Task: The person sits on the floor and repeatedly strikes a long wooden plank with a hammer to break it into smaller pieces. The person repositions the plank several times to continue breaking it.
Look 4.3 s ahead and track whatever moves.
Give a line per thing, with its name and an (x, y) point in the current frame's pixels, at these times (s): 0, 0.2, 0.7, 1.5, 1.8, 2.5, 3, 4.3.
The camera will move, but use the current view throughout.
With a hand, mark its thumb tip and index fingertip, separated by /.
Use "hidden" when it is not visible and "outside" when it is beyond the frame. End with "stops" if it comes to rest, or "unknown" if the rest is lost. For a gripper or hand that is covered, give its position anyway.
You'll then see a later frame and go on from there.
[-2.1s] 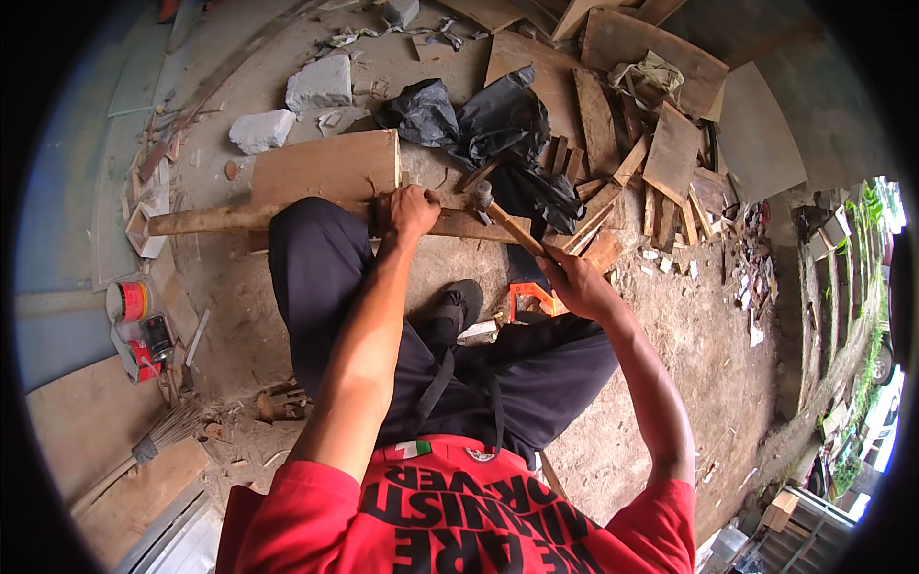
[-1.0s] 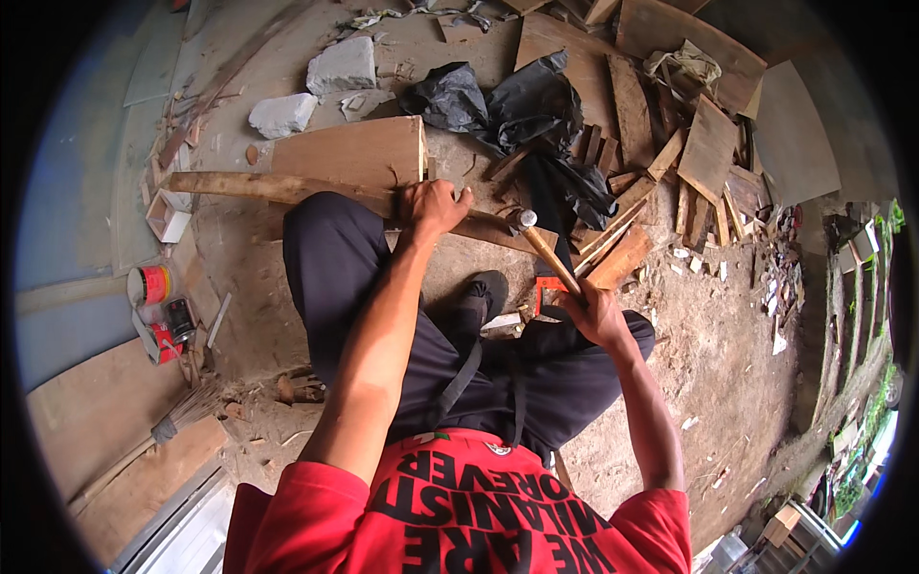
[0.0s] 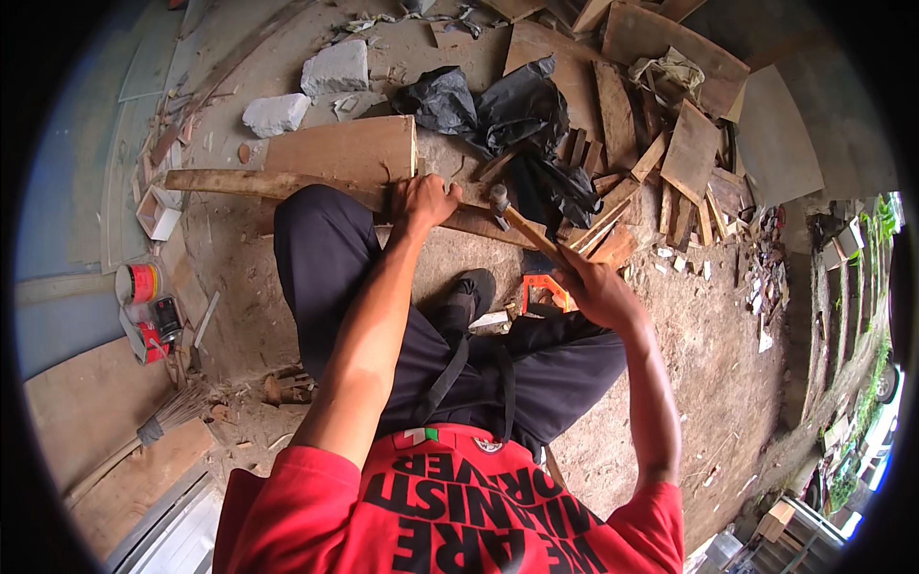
claw hammer with wooden handle: (534, 235) (531, 222) (540, 253) (543, 265) (540, 265) (542, 254) (546, 244) (522, 218)
left hand: (457, 187)/(438, 193) (456, 187)/(437, 192) (459, 191)/(436, 194) (458, 191)/(437, 194) (458, 193)/(436, 194) (464, 178)/(443, 187) (469, 242)/(452, 203) (474, 225)/(456, 193)
right hand: (562, 275)/(564, 246) (559, 255)/(565, 240) (554, 292)/(568, 291) (544, 291)/(550, 285) (537, 282)/(541, 285) (541, 283)/(543, 279) (550, 268)/(560, 268) (544, 230)/(520, 226)

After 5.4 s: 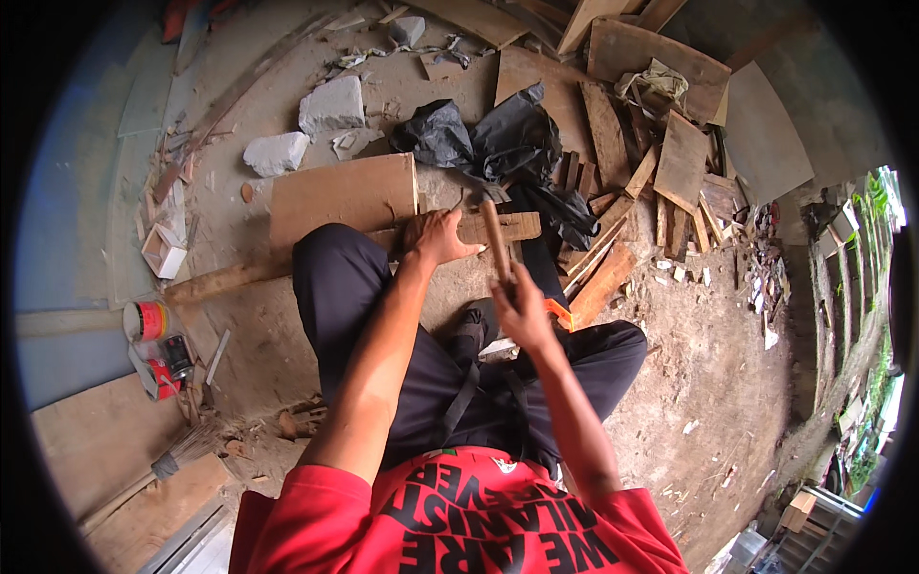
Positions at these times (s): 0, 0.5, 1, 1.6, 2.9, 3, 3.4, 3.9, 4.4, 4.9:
claw hammer with wooden handle: (497, 241) (549, 242) (543, 252) (555, 210) (588, 183) (591, 163) (586, 158) (546, 228) (537, 230) (542, 236)
long wooden plank: (370, 244) (364, 245) (365, 240) (358, 248) (351, 238) (354, 239) (353, 237) (356, 234) stops
right hand: (494, 280)/(498, 266) (553, 275)/(558, 282) (543, 292)/(544, 302) (561, 258)/(568, 263) (595, 221)/(584, 249) (595, 212)/(584, 234) (587, 212)/(581, 231) (552, 268)/(567, 276) (550, 268)/(567, 273) (545, 267)/(558, 278)

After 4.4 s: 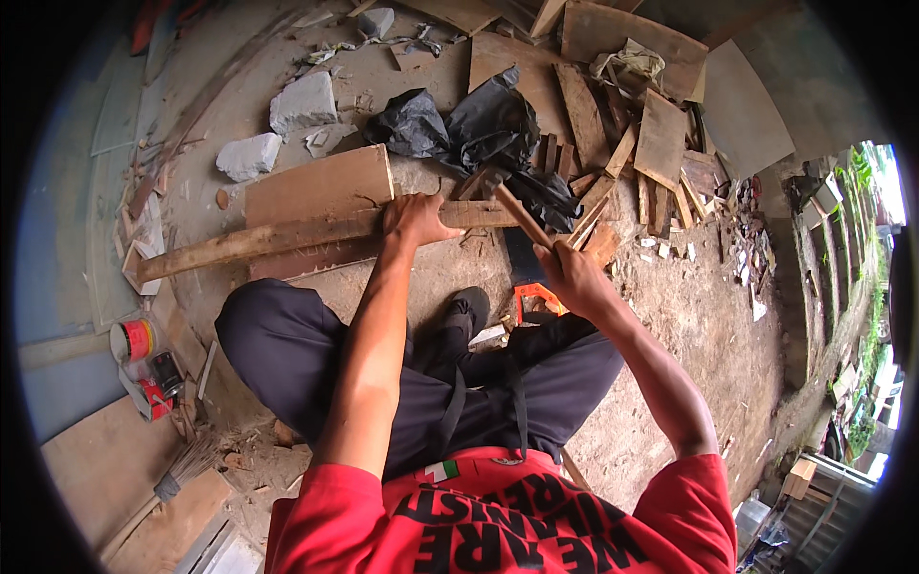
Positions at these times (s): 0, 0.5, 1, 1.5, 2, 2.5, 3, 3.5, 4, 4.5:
claw hammer with wooden handle: (523, 218) (528, 224) (523, 230) (531, 219) (542, 247) (489, 329) (506, 296) (533, 300) (575, 310) (548, 281)
long wooden plank: (337, 228) (339, 228) (334, 221) (337, 226) (335, 219) (358, 204) (355, 207) (358, 201) (370, 205) (337, 154)
left hand: (459, 235)/(437, 208) (460, 237)/(437, 211) (457, 240)/(434, 211) (457, 237)/(434, 208) (456, 235)/(439, 200) (460, 226)/(449, 211) (457, 234)/(448, 216) (357, 180)/(357, 180) (326, 251)/(314, 205) (277, 186)/(272, 146)
right hand: (538, 255)/(555, 260) (533, 255)/(547, 266) (528, 268)/(538, 278) (530, 260)/(544, 270) (535, 284)/(521, 296) (504, 354)/(505, 371) (531, 326)/(511, 335) (567, 346)/(550, 352) (612, 372)/(587, 359) (566, 343)/(554, 345)

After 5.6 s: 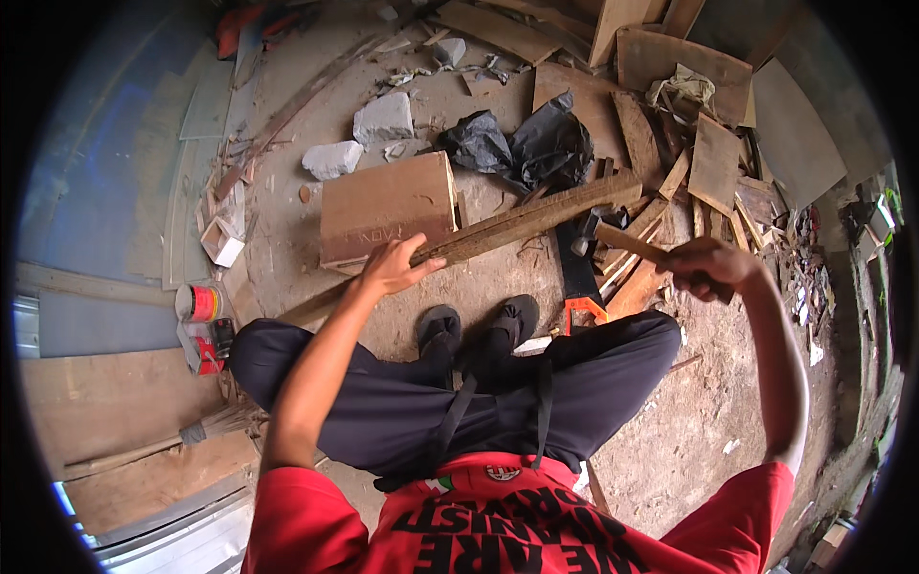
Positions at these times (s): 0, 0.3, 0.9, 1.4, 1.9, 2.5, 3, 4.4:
claw hammer with wooden handle: (632, 245) (640, 203) (649, 245) (629, 228) (624, 216) (612, 215) (616, 212) (570, 245)
long wooden plank: (445, 251) (469, 257) (496, 288) (496, 288) (496, 288) (496, 288) (496, 282) (475, 277)
left hand: (440, 260)/(422, 233) (476, 259)/(458, 246) (499, 210)/(487, 207) (485, 211)/(468, 198) (492, 211)/(476, 208) (492, 212)/(480, 210) (541, 245)/(521, 263) (520, 242)/(527, 251)
right hand: (669, 261)/(662, 276) (684, 144)/(667, 176) (678, 185)/(675, 201) (680, 172)/(678, 190) (676, 170)/(669, 181) (666, 170)/(652, 174) (659, 169)/(650, 173) (595, 250)/(590, 273)

